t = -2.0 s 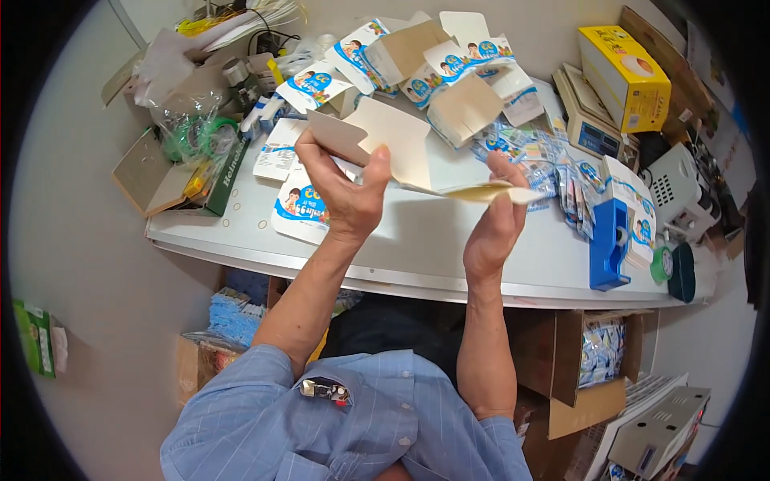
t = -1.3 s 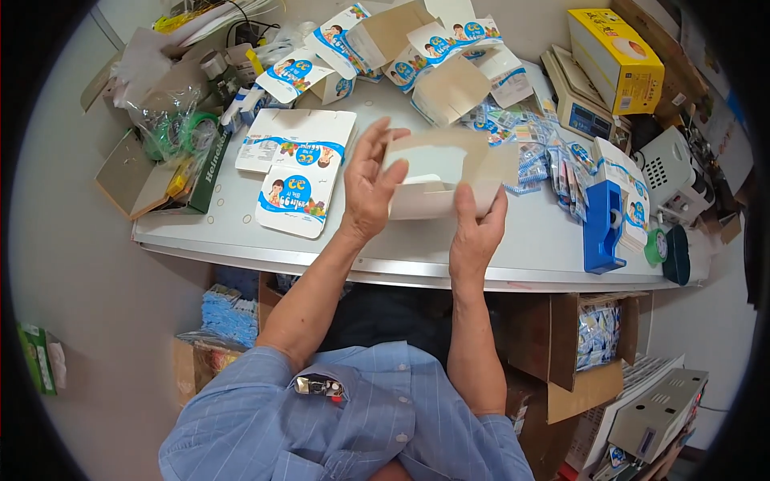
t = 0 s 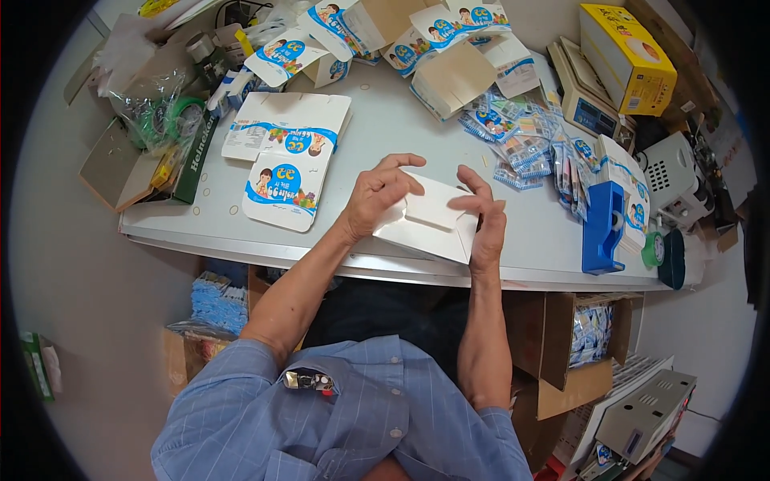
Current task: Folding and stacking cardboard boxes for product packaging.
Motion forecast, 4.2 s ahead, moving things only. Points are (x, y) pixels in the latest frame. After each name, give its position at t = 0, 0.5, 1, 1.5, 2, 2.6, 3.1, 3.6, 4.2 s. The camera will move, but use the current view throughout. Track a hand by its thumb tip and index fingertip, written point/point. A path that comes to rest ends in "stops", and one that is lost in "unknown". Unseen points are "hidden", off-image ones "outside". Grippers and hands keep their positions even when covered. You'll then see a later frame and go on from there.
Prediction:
white and blue printed carton: (427, 216) (428, 213) (429, 247) (596, 28) (543, 37) stops
white and blue printed carton: (288, 153) (288, 153) (288, 153) (288, 153) (288, 153) (292, 149) (278, 137) (314, 96) (450, 183)
left hand: (412, 197)/(419, 186) (422, 185)/(415, 171) (405, 190)/(410, 184) (278, 151)/(251, 145) (284, 152)/(230, 148) (284, 111)/(248, 112) (238, 109)/(196, 117) (291, 112)/(217, 107) (419, 173)/(399, 130)
right hand: (452, 209)/(455, 190) (462, 191)/(474, 180) (471, 252)/(472, 213) (575, 53)/(614, 34) (353, 164)/(375, 161) (312, 152)/(342, 143) (306, 151)/(356, 106) (462, 87)/(463, 80) (454, 194)/(501, 179)

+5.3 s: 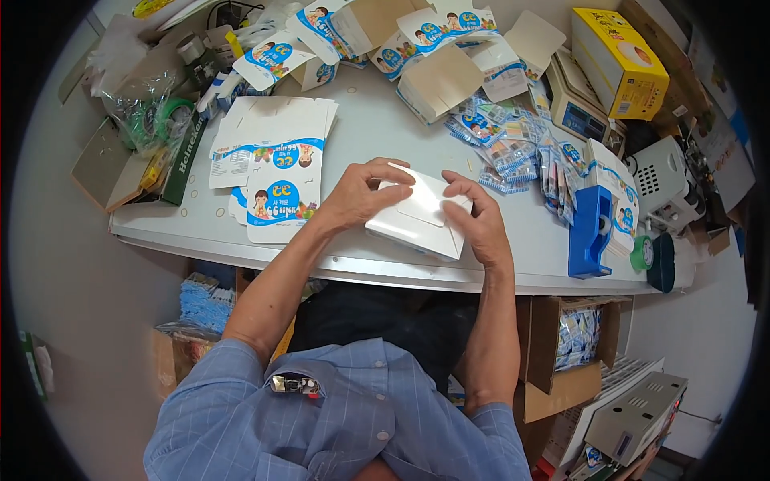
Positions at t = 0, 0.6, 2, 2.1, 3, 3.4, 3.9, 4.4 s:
white and blue printed carton: (419, 213) (424, 219) (520, 24) stops
white and blue printed carton: (277, 160) (277, 160) (266, 151) (264, 141) (422, 193) (423, 194) (421, 211) (422, 216)
left hand: (405, 194)/(411, 180) (411, 187)/(413, 181) (222, 125)/(190, 132) (219, 127)/(178, 130) (390, 179)/(368, 143) (397, 199)/(388, 160) (401, 187)/(399, 173) (406, 184)/(399, 172)
right hand: (437, 212)/(447, 197) (467, 196)/(474, 174) (296, 135)/(331, 127) (333, 99)/(343, 113) (427, 202)/(476, 179) (480, 175)/(472, 156) (458, 191)/(443, 178) (448, 196)/(456, 176)

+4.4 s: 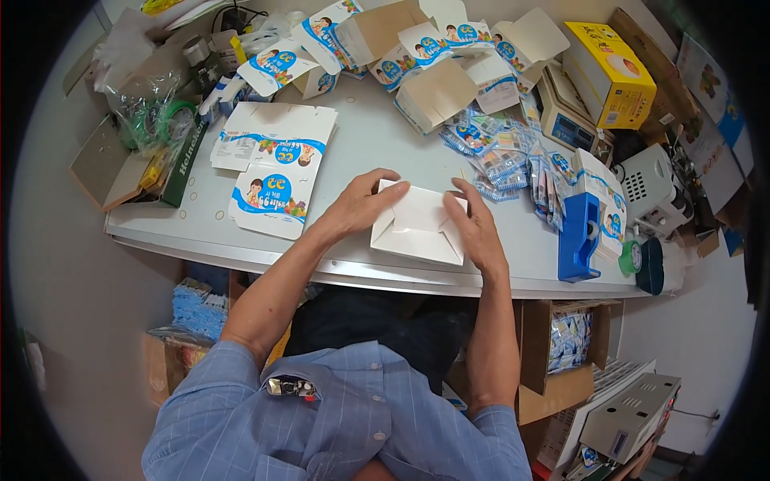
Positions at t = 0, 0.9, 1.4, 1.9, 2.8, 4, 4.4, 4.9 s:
white and blue printed carton: (419, 224) (583, 42) (541, 32) stops
white and blue printed carton: (277, 161) (277, 161) (288, 163) (295, 139) (420, 166) (421, 221) (421, 219) (426, 225)
left hand: (405, 191)/(398, 180) (258, 129)/(232, 127) (267, 121)/(235, 126) (266, 123)/(217, 125) (388, 159)/(359, 130) (406, 193)/(405, 177) (410, 193)/(397, 165) (419, 197)/(415, 187)
right hand: (445, 204)/(453, 185) (578, 67)/(615, 39) (312, 145)/(331, 149) (402, 109)/(390, 126) (455, 185)/(474, 169) (445, 201)/(446, 178) (432, 213)/(444, 191) (462, 194)/(458, 185)

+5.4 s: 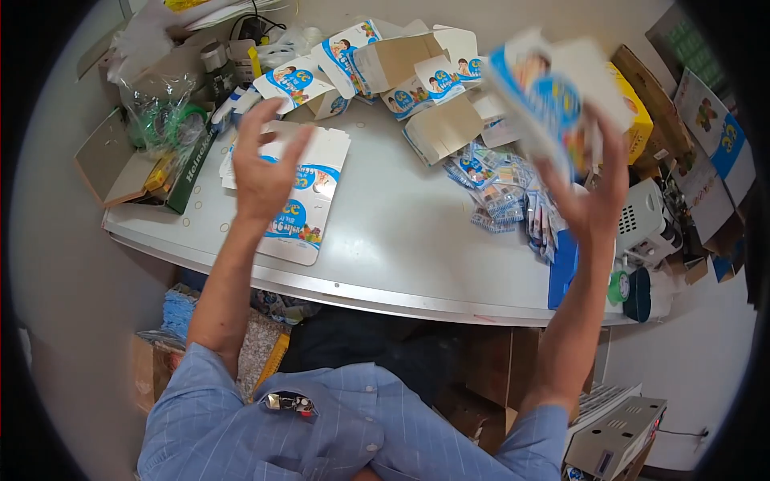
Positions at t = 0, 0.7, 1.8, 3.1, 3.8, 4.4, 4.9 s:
white and blue printed carton: (556, 99) (471, 42) stops
white and blue printed carton: (301, 186) (295, 183) (431, 169) (432, 255) (432, 260) (521, 141) (550, 143)
white and blue printed carton: hidden hidden (287, 191) (287, 191) (287, 191) (288, 201) (306, 199)
left hand: (309, 139)/(283, 105) (273, 141)/(240, 141) (395, 167)/(363, 127) (424, 232)/(425, 212) (427, 240)/(423, 222) (280, 192)/(245, 179) (265, 172)/(225, 171)
right hand: (532, 158)/(576, 99) (315, 173)/(330, 180) (491, 204)/(494, 179) (483, 246)/(467, 226) (447, 251)/(449, 232) (545, 178)/(569, 113) (350, 171)/(370, 170)

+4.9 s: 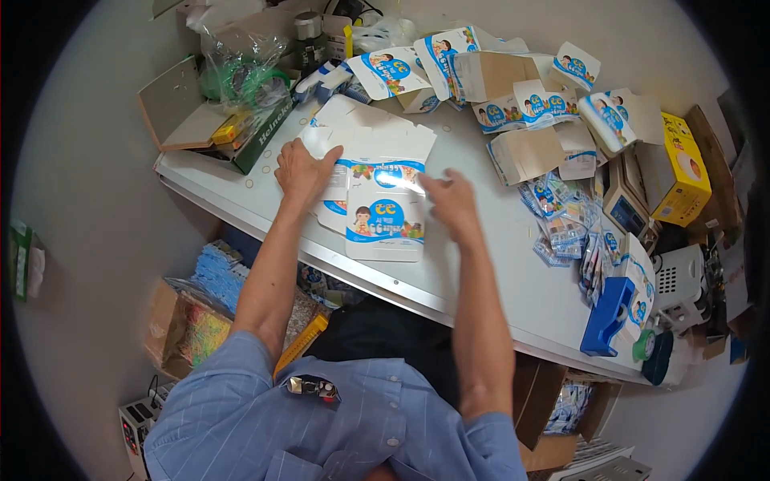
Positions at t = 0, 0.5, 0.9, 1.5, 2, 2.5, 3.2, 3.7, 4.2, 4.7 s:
white and blue printed carton: (375, 190) (377, 195) (405, 171) (503, 238) (487, 245) (482, 252) (479, 263) (481, 267) (487, 292) (625, 167)
left hand: (341, 153)/(298, 143) (339, 159)/(292, 152) (361, 137)/(329, 129) (489, 239)/(495, 191) (468, 231)/(467, 199) (476, 251)/(481, 215) (480, 245)/(476, 219) (486, 254)/(473, 237) (494, 267)/(501, 244) (423, 172)/(401, 122)
right hand: (429, 173)/(447, 176) (421, 173)/(447, 171) (474, 174)/(483, 167) (524, 253)/(546, 250) (497, 257)/(535, 247) (522, 252)/(533, 231) (499, 268)/(523, 245) (502, 262)/(517, 247) (544, 281)/(535, 258) (603, 223)/(623, 207)

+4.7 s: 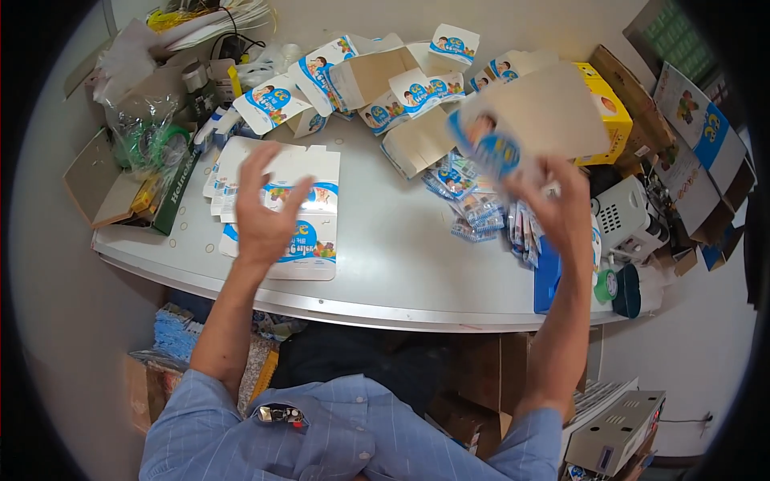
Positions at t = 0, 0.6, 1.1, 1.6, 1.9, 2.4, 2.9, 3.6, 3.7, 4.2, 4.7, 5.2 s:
white and blue printed carton: (529, 123) (517, 113) stops
white and blue printed carton: (295, 207) (281, 214) (262, 212) (321, 193) (419, 202) (427, 213) (394, 256) (391, 265) (392, 268) (399, 284) (399, 278) (405, 276)
left hand: (308, 192)/(276, 151) (244, 188)/(213, 187) (215, 171)/(200, 183) (260, 159)/(239, 156) (381, 183)/(330, 159) (387, 224)/(392, 167) (376, 250)/(351, 203) (374, 262)/(376, 224) (374, 264)/(377, 224) (374, 271)/(389, 244) (385, 258)/(380, 232) (380, 299)/(406, 248)
right hand: (507, 185)/(526, 162) (325, 193)/(338, 196) (299, 197)/(306, 187) (387, 194)/(390, 183) (482, 221)/(478, 205) (450, 229)/(468, 200) (411, 260)/(441, 231) (407, 271)/(423, 236) (408, 274)/(422, 237) (419, 267)/(425, 253) (412, 272)/(423, 251) (476, 263)/(467, 242)

